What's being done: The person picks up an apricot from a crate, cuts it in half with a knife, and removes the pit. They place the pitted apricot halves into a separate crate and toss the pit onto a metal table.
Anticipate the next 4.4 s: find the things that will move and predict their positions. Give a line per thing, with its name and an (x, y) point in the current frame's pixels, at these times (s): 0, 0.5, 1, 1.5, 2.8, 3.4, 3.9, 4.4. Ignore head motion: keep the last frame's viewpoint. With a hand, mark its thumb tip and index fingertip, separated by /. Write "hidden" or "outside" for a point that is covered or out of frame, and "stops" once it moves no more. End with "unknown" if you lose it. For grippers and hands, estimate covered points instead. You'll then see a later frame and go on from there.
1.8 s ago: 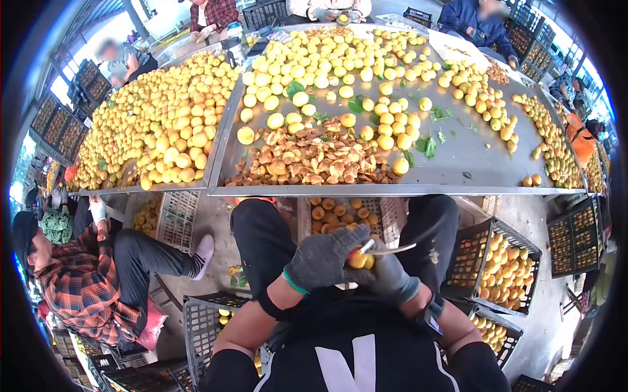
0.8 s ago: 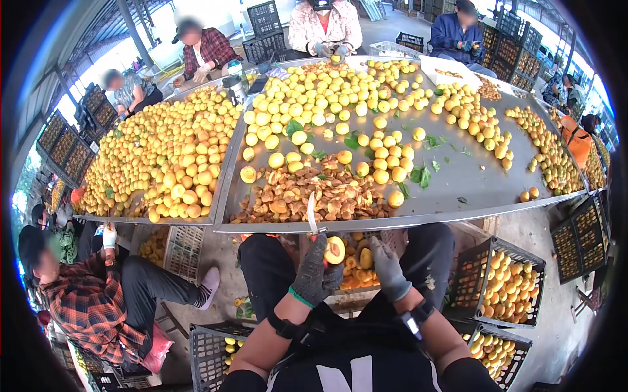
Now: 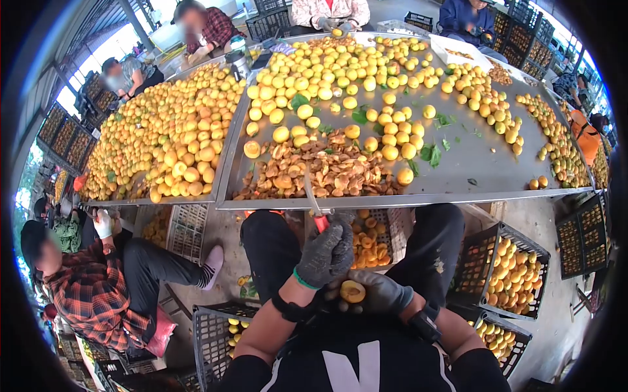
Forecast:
curved knife with red handle: (317, 210) (303, 224) (317, 241) (320, 257) (296, 249) (306, 258) (288, 236) (300, 242)
yellow-orange apricot: (352, 291) (363, 282) (362, 279) (366, 284) (366, 281) (363, 281) (359, 277) (364, 274)
left hand: (335, 229)/(346, 221) (311, 213)/(324, 201) (348, 237)/(349, 233) (364, 267)/(366, 258) (322, 237)/(323, 241) (349, 262)/(345, 260) (303, 224)/(317, 229) (328, 241)/(332, 231)
right hand: (353, 273)/(333, 284) (365, 265)/(351, 276) (363, 270)/(350, 267) (365, 289)/(354, 269) (357, 289)/(356, 268) (356, 290)/(353, 270) (351, 284)/(349, 267) (351, 275)/(354, 260)

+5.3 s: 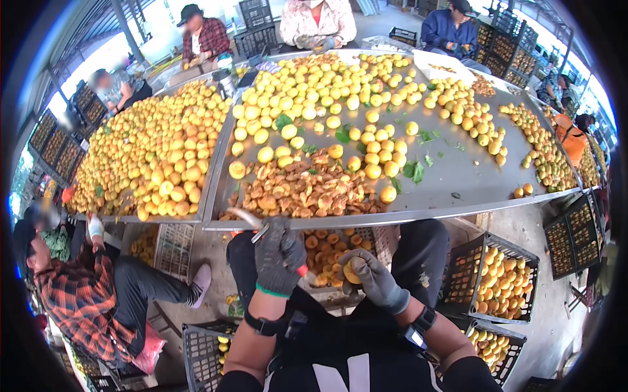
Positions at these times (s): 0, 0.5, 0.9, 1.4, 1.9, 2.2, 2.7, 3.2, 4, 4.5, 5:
curved knife with red handle: (265, 233) (272, 238) (274, 238) (279, 240) (294, 244) (298, 244) (304, 249) (306, 249) (317, 250) (345, 287) (351, 263)
yellow-orange apricot: (352, 271) (334, 224) (336, 219) hidden hidden hidden hidden hidden hidden hidden hidden
yellow apricot: (411, 128) (411, 128) (411, 128) (411, 128) (411, 128) (406, 129) (397, 131) (387, 133) (359, 230) (367, 282) (371, 262)
left hand: (278, 222)/(285, 233) (281, 231)/(287, 239) (284, 232)/(289, 240) (288, 236)/(296, 238) (309, 246)/(312, 247) (310, 245)/(309, 245) (315, 246)/(322, 248) (319, 248)/(329, 252) (328, 256)/(328, 253) (346, 287)/(347, 278) (349, 281)/(342, 266)
right hand: (358, 263)/(345, 261) (338, 198)/(322, 219) (340, 203)/(328, 208) (351, 257)/(342, 250) (416, 134)/(421, 133) (402, 121)/(409, 115) (395, 147)/(392, 144) (385, 130)/(384, 127) (354, 230)/(349, 217) (363, 275)/(355, 270) (387, 260)/(365, 251)

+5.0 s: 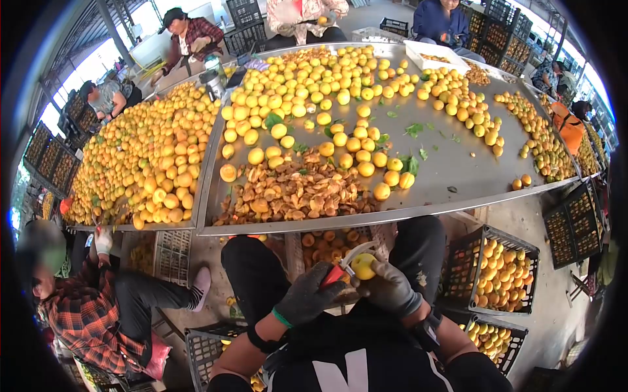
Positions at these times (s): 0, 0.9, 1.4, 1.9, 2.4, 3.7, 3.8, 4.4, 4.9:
curved knife with red handle: (343, 267) (360, 283) (356, 284) (354, 294) (353, 300) (348, 306) (344, 305) (341, 313) (336, 306)
yellow apricot: (364, 266) (367, 290) (372, 286) (373, 290) (373, 294) (377, 288) (372, 294) (360, 302) (348, 300)
left hand: (341, 286)/(334, 270) (337, 292)/(338, 281) (360, 310)/(349, 285) (351, 303)/(349, 284) (352, 313)/(354, 295) (348, 319)/(340, 297) (345, 318)/(336, 298) (337, 321)/(333, 305) (332, 312)/(331, 295)
right hand: (379, 264)/(357, 255) (360, 296)/(360, 277) (364, 288)/(363, 279) (364, 301)/(365, 278) (359, 312)/(369, 281) (375, 307)/(374, 275) (369, 313)/(367, 281) (359, 322)/(358, 289) (340, 321)/(344, 287)

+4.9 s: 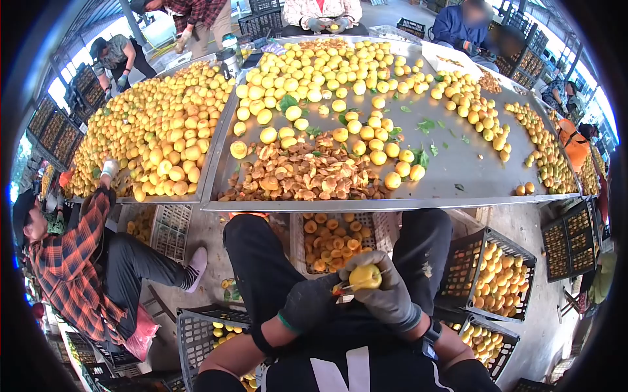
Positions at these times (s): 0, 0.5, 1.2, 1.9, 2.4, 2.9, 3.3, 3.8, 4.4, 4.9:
curved knife with red handle: (343, 289) (343, 264) (347, 257) (342, 258) (339, 255) (368, 276) (371, 288) (368, 293) (354, 283) (363, 255)
yellow apricot: (365, 278) (363, 251) (361, 241) (356, 242) (364, 233) (355, 282) (355, 291) (355, 284) (354, 276) (362, 261)
left hand: (339, 295)/(339, 277) (343, 281)/(331, 260) (347, 271)/(334, 253) (340, 267)/(332, 250) (341, 261)/(334, 249) (359, 300)/(358, 260) (358, 304)/(365, 269) (361, 290)/(366, 273) (355, 294)/(355, 261) (372, 263)/(367, 247)
right hand: (353, 302)/(360, 266) (353, 268)/(357, 233) (374, 240)/(355, 229) (356, 250)/(346, 237) (370, 234)/(366, 226) (345, 296)/(342, 274) (344, 299)/(338, 281) (358, 257)/(343, 256) (341, 293)/(339, 263) (356, 251)/(359, 240)

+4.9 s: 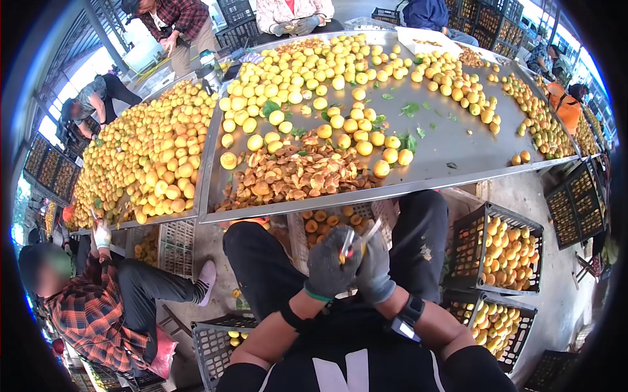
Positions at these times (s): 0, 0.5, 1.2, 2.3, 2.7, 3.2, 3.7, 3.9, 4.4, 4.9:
curved knife with red handle: (353, 245) (302, 219) (331, 235) (284, 234) (287, 239) (298, 235) (289, 239) (295, 238) (290, 240) (286, 243)
yellow apricot: (355, 251) (364, 245) (346, 255) (345, 286) (343, 285) (345, 289) (342, 287) (340, 287) (343, 284) (340, 292)
left hand: (363, 252)/(356, 236) (314, 222)/(325, 221) (330, 236)/(324, 234) (307, 237)/(311, 246) (313, 242)/(316, 249) (316, 243)/(332, 249) (304, 248)/(321, 240) (313, 243)/(322, 243) (311, 238)/(316, 234) (301, 237)/(307, 247)
right hand: (350, 242)/(351, 231) (369, 220)/(355, 238) (344, 254)/(339, 244) (337, 295)/(334, 280) (336, 292)/(333, 277) (336, 294)/(334, 280) (333, 297)/(333, 278) (329, 297)/(331, 279) (333, 292)/(332, 276) (330, 302)/(331, 281)

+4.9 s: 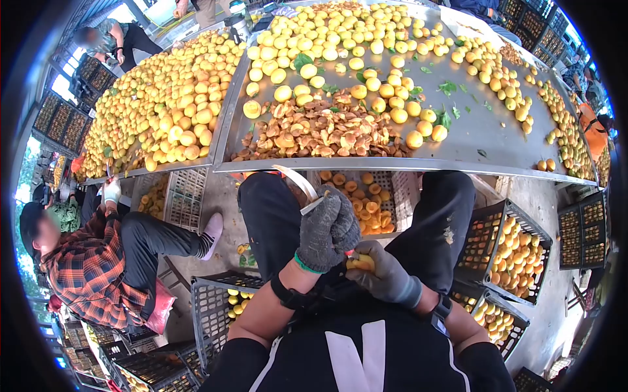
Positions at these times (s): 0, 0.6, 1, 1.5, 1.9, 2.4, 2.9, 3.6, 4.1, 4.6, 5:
curved knife with red handle: (314, 202) (323, 199) (330, 200) (325, 188) (329, 191) (312, 184) (287, 191) (295, 186) (308, 187) (312, 186) (317, 195)
yellow apricot: (361, 264) (363, 262) (368, 259) (363, 249) (365, 251) (374, 233) hidden hidden hidden hidden hidden
left hand: (332, 197)/(338, 210) (350, 197)/(351, 211) (353, 193)/(359, 200) (342, 177)/(351, 188) (349, 181)/(356, 193) (324, 170)/(334, 180) (291, 180)/(298, 190) (302, 180)/(308, 188) (319, 183)/(327, 190) (328, 182)/(330, 191) (316, 190)/(324, 183)
right hand: (349, 274)/(354, 251) (356, 261)/(352, 253) (352, 265)/(364, 242) (363, 246)/(362, 234) (363, 252)/(360, 240) (380, 217)/(370, 217) (375, 199)/(377, 191) (387, 115)/(380, 126) (401, 81)/(397, 75) (365, 90)/(361, 85) (363, 59)/(363, 53)

